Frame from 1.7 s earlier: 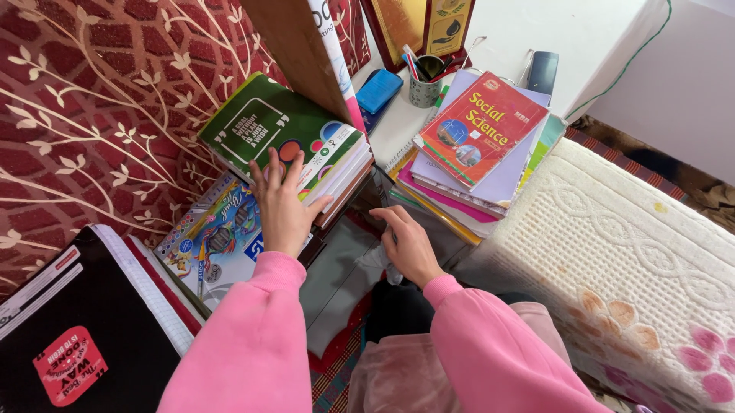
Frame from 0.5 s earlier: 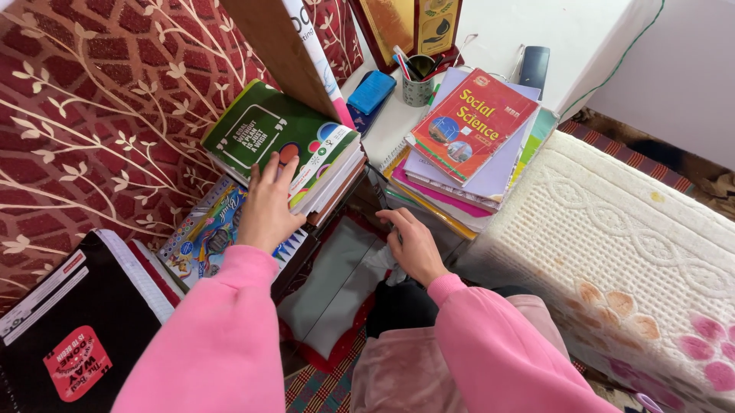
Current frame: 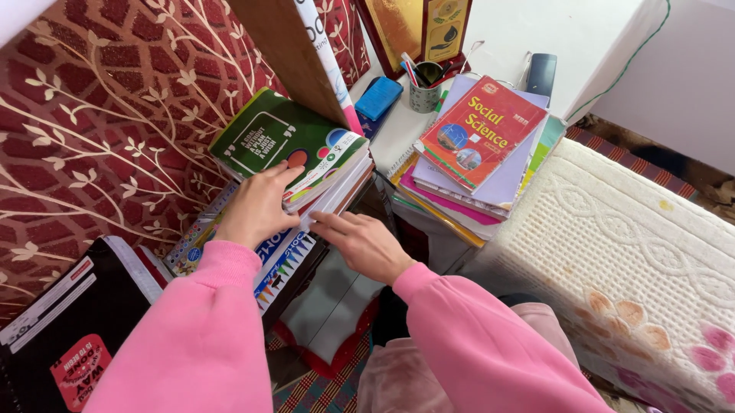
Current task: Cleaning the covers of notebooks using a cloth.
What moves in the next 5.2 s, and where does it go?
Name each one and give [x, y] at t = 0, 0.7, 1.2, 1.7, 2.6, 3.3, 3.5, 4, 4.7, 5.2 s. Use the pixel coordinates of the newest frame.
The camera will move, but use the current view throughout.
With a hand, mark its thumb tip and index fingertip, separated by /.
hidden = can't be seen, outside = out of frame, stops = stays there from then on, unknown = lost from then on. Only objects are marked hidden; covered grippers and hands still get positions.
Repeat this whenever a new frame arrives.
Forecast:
red Social Science book: [481, 132] [481, 132] [481, 132] [481, 132] [485, 183] [521, 339] [520, 348] [521, 346] [514, 339] [515, 332]
grey cleaning cloth: hidden hidden hidden [370, 266] [470, 255] [566, 338] [534, 305] [507, 358] [500, 380] [444, 343]
green notebook with colored circles: [287, 146] [291, 149] [289, 148] [286, 150] [287, 166] stops
left hand: [292, 214]/[305, 170] [297, 216]/[310, 175] [327, 207]/[303, 170] [332, 210]/[297, 173] [443, 249]/[424, 230] [444, 304]/[471, 277] [458, 305]/[488, 287] [434, 307]/[480, 291] [421, 304]/[472, 285] [424, 307]/[466, 286]
right hand: [335, 233]/[314, 230] [338, 220]/[326, 218] [353, 224]/[331, 212] [361, 219]/[346, 210] [479, 240]/[475, 216] [582, 296]/[594, 332] [534, 320]/[553, 283] [514, 362]/[510, 343] [516, 392]/[506, 374] [460, 373]/[449, 354]

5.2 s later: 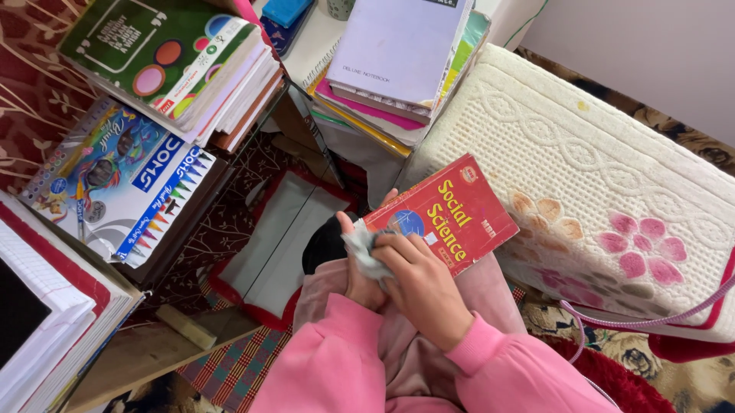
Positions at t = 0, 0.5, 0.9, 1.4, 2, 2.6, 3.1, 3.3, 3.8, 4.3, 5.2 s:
grey cleaning cloth: [367, 249] [421, 199] [398, 270] [376, 239] [411, 202] [425, 247] [407, 284] [441, 213] [395, 255] [403, 217] [413, 244]
left hand: [345, 216]/[391, 194] [359, 201]/[409, 198] [353, 209]/[397, 189] [359, 212]/[394, 217] [374, 196]/[416, 200] [375, 199]/[416, 206] [358, 208]/[405, 210] [367, 201]/[409, 205] [388, 213]/[392, 192] [382, 212]/[393, 192] [389, 212]/[390, 208]
right hand: [386, 277]/[372, 258] [439, 215]/[431, 197] [422, 292]/[399, 272] [383, 257]/[377, 246] [411, 221]/[413, 206] [431, 264]/[431, 214] [428, 303]/[404, 262] [445, 237]/[445, 194] [404, 283]/[380, 248] [411, 251]/[401, 215] [432, 276]/[409, 240]

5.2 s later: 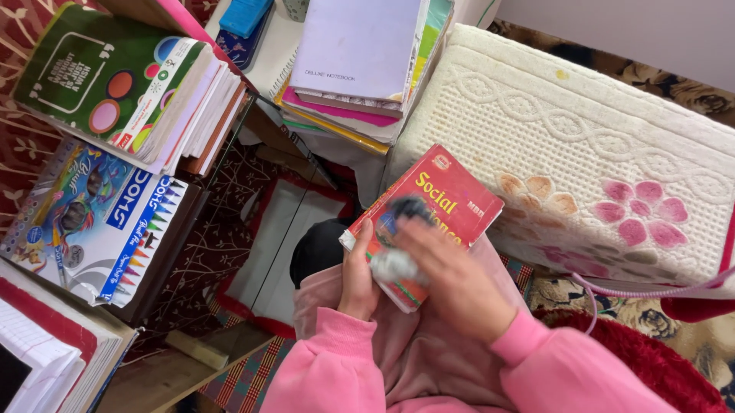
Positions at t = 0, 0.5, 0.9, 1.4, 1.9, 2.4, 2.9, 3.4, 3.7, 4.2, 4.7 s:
grey cleaning cloth: [400, 243] [432, 211] [447, 197] [376, 260] [425, 217] [446, 210] [393, 260] [364, 228] [404, 240] [463, 217] [454, 232]
left hand: [372, 213]/[375, 207] [367, 211]/[376, 210] [370, 215]/[377, 211] [347, 206]/[405, 231] [337, 204]/[391, 204] [336, 214]/[384, 207] [324, 212]/[388, 203] [330, 212]/[384, 200] [330, 208]/[390, 199] [330, 215]/[381, 205] [330, 210]/[382, 203]
right hand: [422, 274]/[396, 240] [420, 252]/[427, 206] [442, 224]/[452, 184] [393, 316]/[372, 277] [413, 257]/[412, 215] [459, 239]/[437, 200] [403, 262]/[382, 246] [368, 246]/[362, 226] [407, 249]/[410, 227] [462, 212]/[471, 208] [436, 245]/[446, 218]

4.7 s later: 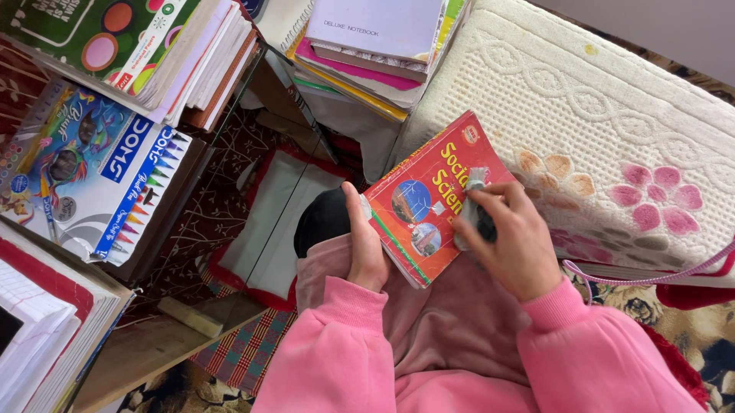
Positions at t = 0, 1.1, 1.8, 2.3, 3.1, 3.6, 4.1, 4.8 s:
grey cleaning cloth: [475, 210] [367, 194] [379, 213] [409, 218] [404, 261] [507, 195] [482, 193] [432, 218]
left hand: [353, 177]/[403, 174] [340, 174]/[396, 167] [357, 177]/[399, 159] [355, 178]/[398, 160] [377, 181]/[396, 160] [389, 186]/[398, 160] [412, 207]/[406, 173] [407, 199]/[409, 174]
right hand: [457, 222]/[468, 195] [375, 218]/[360, 201] [383, 228]/[377, 217] [411, 235]/[405, 223] [402, 280]/[405, 278] [508, 194]/[511, 184] [483, 199]/[481, 188] [446, 230]/[439, 221]

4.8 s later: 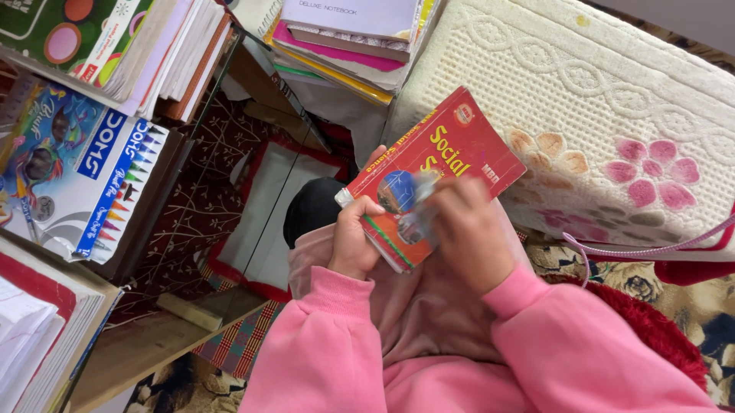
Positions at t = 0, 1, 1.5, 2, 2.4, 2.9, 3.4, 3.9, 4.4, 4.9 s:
grey cleaning cloth: [421, 204] [460, 145] [461, 123] [379, 189] [489, 151] [459, 161] [416, 219] [476, 188] [490, 178] [384, 236]
left hand: [393, 186]/[395, 159] [394, 198]/[389, 169] [392, 200]/[392, 166] [377, 201]/[382, 177] [386, 195]/[389, 170] [390, 185]/[391, 162] [386, 186]/[387, 172] [384, 177]/[385, 163] [381, 186]/[386, 146] [375, 181]/[381, 146]
right hand: [435, 216]/[428, 207] [458, 153]/[458, 142] [460, 125]/[462, 114] [385, 207]/[373, 199] [489, 144]/[493, 134] [461, 176]/[455, 165] [423, 241]/[415, 236] [475, 202]/[469, 191] [489, 178]/[487, 169] [389, 257]/[385, 258]

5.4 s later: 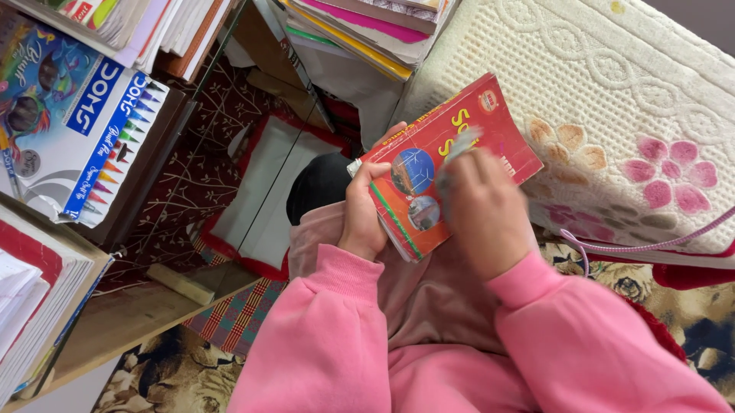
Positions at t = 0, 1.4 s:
grey cleaning cloth: [456, 158] [441, 136]
left hand: [393, 159]/[403, 124] [354, 138]/[402, 120]
right hand: [455, 181]/[452, 178] [443, 164]/[438, 149]

